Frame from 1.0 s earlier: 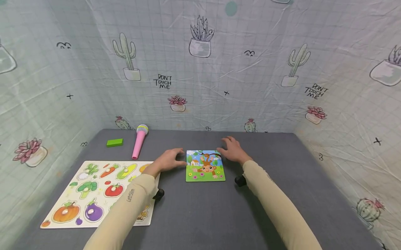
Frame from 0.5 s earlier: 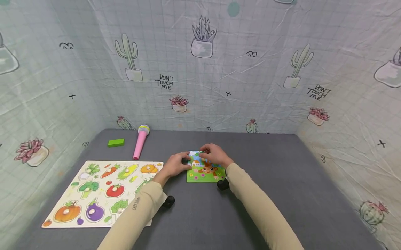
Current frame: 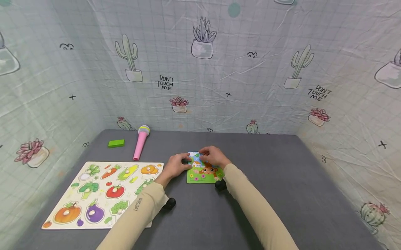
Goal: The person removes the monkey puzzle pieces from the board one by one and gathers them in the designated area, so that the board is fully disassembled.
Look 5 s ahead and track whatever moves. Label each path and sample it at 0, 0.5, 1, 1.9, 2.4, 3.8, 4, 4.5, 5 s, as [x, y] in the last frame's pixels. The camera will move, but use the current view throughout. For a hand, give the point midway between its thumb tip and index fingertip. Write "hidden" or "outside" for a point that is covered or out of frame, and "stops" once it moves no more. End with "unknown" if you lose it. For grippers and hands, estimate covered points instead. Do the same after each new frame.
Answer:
sky and tree corner jigsaw piece: [195, 157] [195, 157] [195, 157] [195, 156] [197, 156] [232, 148] [232, 148] [231, 147] [229, 147]
right hand: [198, 156] [198, 156] [198, 155] [197, 156] [201, 157] [235, 149] [235, 151] [232, 150] [229, 148]

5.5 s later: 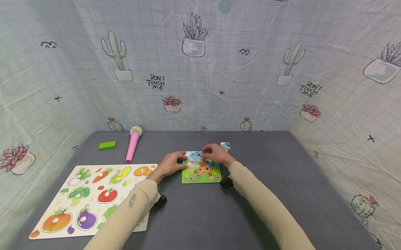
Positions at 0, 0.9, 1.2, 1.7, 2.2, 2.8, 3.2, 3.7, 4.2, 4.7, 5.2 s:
monkey tail edge jigsaw piece: [200, 156] [200, 156] [200, 156] [200, 156] [199, 156] [200, 156] [205, 154] [214, 150] [234, 145] stops
right hand: [200, 154] [194, 159] [194, 159] [195, 158] [199, 156] [198, 158] [203, 155] [213, 150] [236, 144] [240, 144] [239, 146]

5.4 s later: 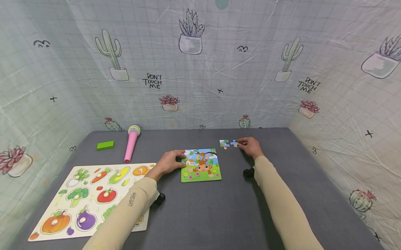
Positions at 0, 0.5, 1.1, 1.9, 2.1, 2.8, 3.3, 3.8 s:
right hand: [238, 144] [237, 144] [228, 143] [207, 157] stops

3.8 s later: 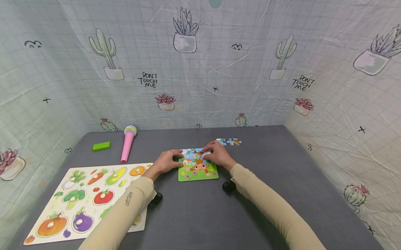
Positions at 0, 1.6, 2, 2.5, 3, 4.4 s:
tree branch corner jigsaw piece: [207, 153] [250, 142] stops
right hand: [201, 156] [250, 141] [250, 141] [248, 143] [248, 143] [188, 161]

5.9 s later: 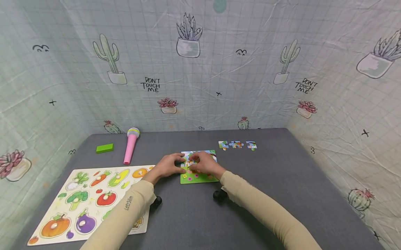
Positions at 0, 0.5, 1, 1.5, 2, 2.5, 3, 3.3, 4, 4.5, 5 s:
little house edge jigsaw piece: [189, 165] [190, 165] [191, 165] [191, 165] [203, 159] [224, 154] stops
right hand: [187, 165] [190, 165] [193, 167] [193, 166] [201, 161] [223, 155] [228, 154] [226, 154] [226, 155] [226, 154] [207, 157]

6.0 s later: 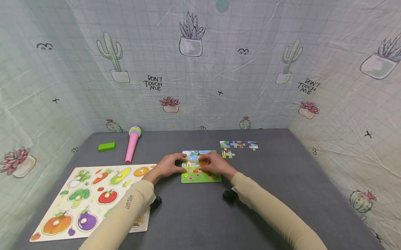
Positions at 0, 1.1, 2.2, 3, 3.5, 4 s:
monkey face center jigsaw piece: [201, 165] [202, 164] [202, 164] [228, 152] [241, 152] [241, 152]
right hand: [198, 165] [196, 166] [197, 164] [226, 152] [239, 152] [240, 152]

